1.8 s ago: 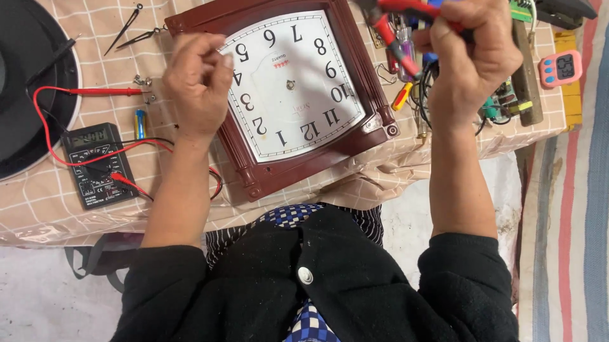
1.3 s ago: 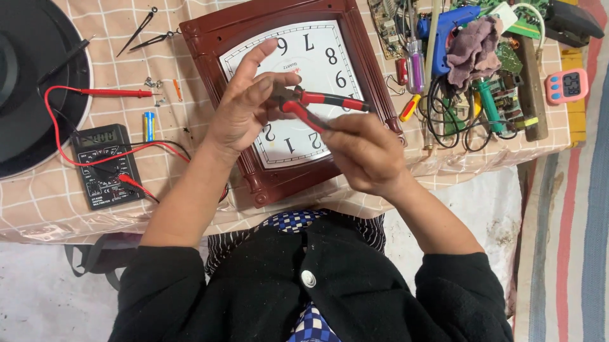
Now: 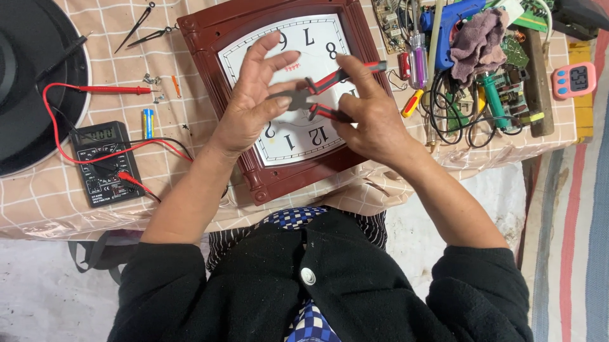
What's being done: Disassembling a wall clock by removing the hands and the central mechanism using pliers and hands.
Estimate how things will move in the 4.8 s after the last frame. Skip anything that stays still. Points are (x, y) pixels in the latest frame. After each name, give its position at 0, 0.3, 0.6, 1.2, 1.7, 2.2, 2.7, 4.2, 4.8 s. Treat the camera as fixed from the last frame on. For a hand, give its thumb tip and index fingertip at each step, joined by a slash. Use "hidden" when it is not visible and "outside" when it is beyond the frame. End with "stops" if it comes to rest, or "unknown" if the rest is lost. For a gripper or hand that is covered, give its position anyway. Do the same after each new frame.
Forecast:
red and black handled pliers: (314, 97) (341, 91) (340, 93) (332, 96) (331, 97) (332, 96) (334, 92) (331, 99) (322, 124)
left hand: (287, 99)/(277, 38) (285, 93)/(278, 49) (288, 102)/(287, 59) (290, 106)/(288, 73) (293, 114)/(294, 80) (294, 114)/(290, 85) (294, 114)/(290, 83) (309, 112)/(311, 79) (299, 133)/(300, 119)
right hand: (334, 116)/(350, 117) (356, 115)/(369, 112) (356, 118)/(365, 112) (348, 123)/(354, 117) (340, 124)/(352, 113) (345, 120)/(355, 113) (350, 114)/(360, 111) (342, 122)/(358, 113) (337, 148)/(351, 139)

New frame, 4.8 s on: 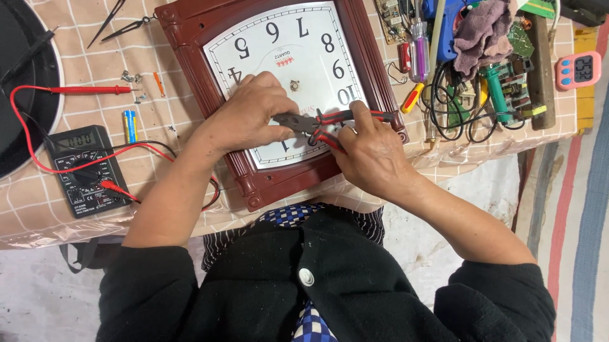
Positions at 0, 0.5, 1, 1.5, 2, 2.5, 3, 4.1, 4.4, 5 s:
red and black handled pliers: (319, 125) (313, 122) (314, 122) (314, 126) (311, 128) (326, 121) (325, 116) (318, 116) (318, 113) (317, 109)
left hand: (294, 136)/(295, 121) (291, 127)/(291, 111) (297, 114)/(296, 84) (290, 111)/(293, 84) (274, 93)/(286, 80) (309, 166)/(319, 129) (318, 168)/(335, 127) (320, 170)/(330, 144) (318, 167)/(327, 147) (324, 158)/(327, 147)
right hand: (335, 150)/(350, 141) (329, 142)/(338, 133) (322, 132)/(339, 131) (321, 145)/(331, 130) (324, 153)/(327, 145) (334, 160)/(346, 148) (325, 166)/(341, 149) (340, 139)/(326, 139) (342, 132)/(330, 134) (343, 121)/(332, 122)

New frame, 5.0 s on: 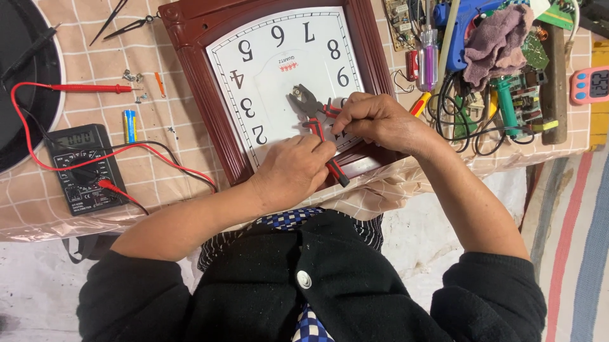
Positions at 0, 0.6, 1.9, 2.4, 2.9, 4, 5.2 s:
left hand: (324, 166)/(327, 154) (331, 167)/(330, 152) (329, 170)/(330, 155) (330, 170)/(331, 152) (335, 168)/(336, 148) (345, 156)/(340, 146) (304, 124)/(303, 111)
right hand: (346, 128)/(334, 129) (340, 132)/(330, 129) (351, 119)/(332, 109) (348, 120)/(331, 111) (347, 120)/(334, 110) (344, 126)/(339, 100) (354, 169)/(342, 99)

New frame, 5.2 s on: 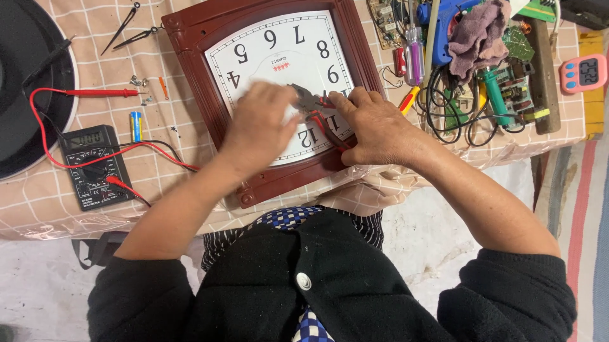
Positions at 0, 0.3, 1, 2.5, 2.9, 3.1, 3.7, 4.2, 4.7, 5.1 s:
red and black handled pliers: (321, 107) (320, 106) (321, 98) (318, 103) (315, 101) (316, 101) (319, 102) (320, 102) (322, 97) (322, 92)
left hand: (297, 117)/(295, 105) (283, 127)/(259, 77) (282, 131)/(261, 80) (292, 111)/(299, 65) (284, 107)/(293, 83) (285, 104)/(293, 84) (286, 99)/(293, 85) (286, 98)/(293, 86) (288, 100)/(291, 89) (288, 99)/(289, 90)
right hand: (348, 159)/(333, 95) (349, 159)/(332, 93) (363, 139)/(328, 78) (327, 128)/(335, 117) (326, 124)/(322, 104) (320, 131)/(333, 116) (324, 128)/(328, 114) (324, 129)/(333, 116) (328, 119)/(334, 108) (331, 109)/(343, 104)

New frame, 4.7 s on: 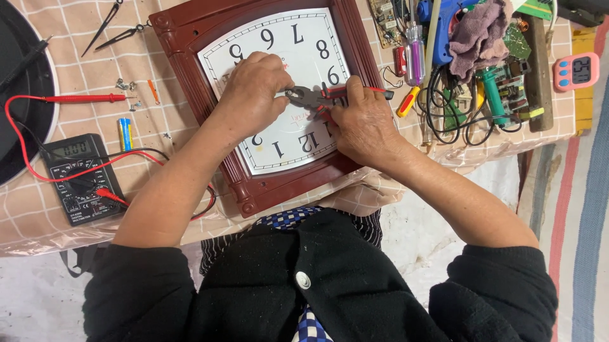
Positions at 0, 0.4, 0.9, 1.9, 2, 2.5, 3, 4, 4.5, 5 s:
red and black handled pliers: (324, 100) (323, 95) (321, 82) (321, 98) (321, 101) (322, 101) (321, 93) (320, 92) (322, 103) (321, 103)
left hand: (289, 103)/(292, 92) (289, 102)/(289, 92) (288, 103)/(285, 93) (289, 107)/(290, 88) (290, 107)/(292, 89) (289, 104)/(282, 100) (291, 102)/(282, 99) (293, 106)/(284, 93) (289, 105)/(282, 99) (288, 103)/(280, 100)
right hand: (330, 122)/(336, 111) (333, 112)/(345, 106) (352, 89)/(353, 91) (329, 121)/(336, 109) (330, 125)/(336, 112) (328, 126)/(336, 113) (327, 113)/(340, 102) (323, 111)/(339, 104) (323, 127)/(332, 113) (324, 129)/(334, 116)

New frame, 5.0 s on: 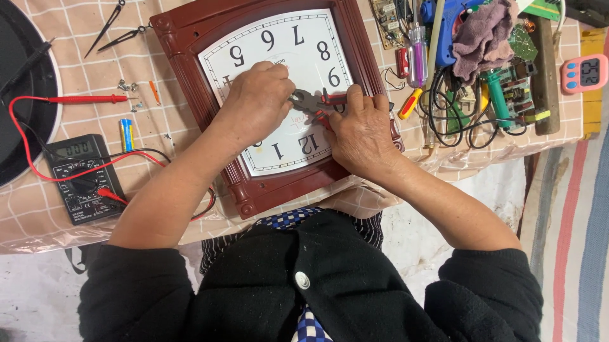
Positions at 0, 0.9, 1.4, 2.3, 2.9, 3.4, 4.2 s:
red and black handled pliers: (322, 106) (323, 92) (322, 82) (336, 112) (324, 108) (323, 109) (327, 96)
left hand: (289, 105)/(281, 103) (290, 103)/(280, 102) (289, 106)/(284, 92) (285, 114)/(284, 90) (283, 114)/(286, 84) stops
right hand: (325, 132)/(335, 119) (349, 100)/(348, 102) (348, 86)/(349, 87) (341, 132)/(355, 130) (332, 128)/(343, 127) (328, 129)/(332, 119) (333, 116)/(343, 106)

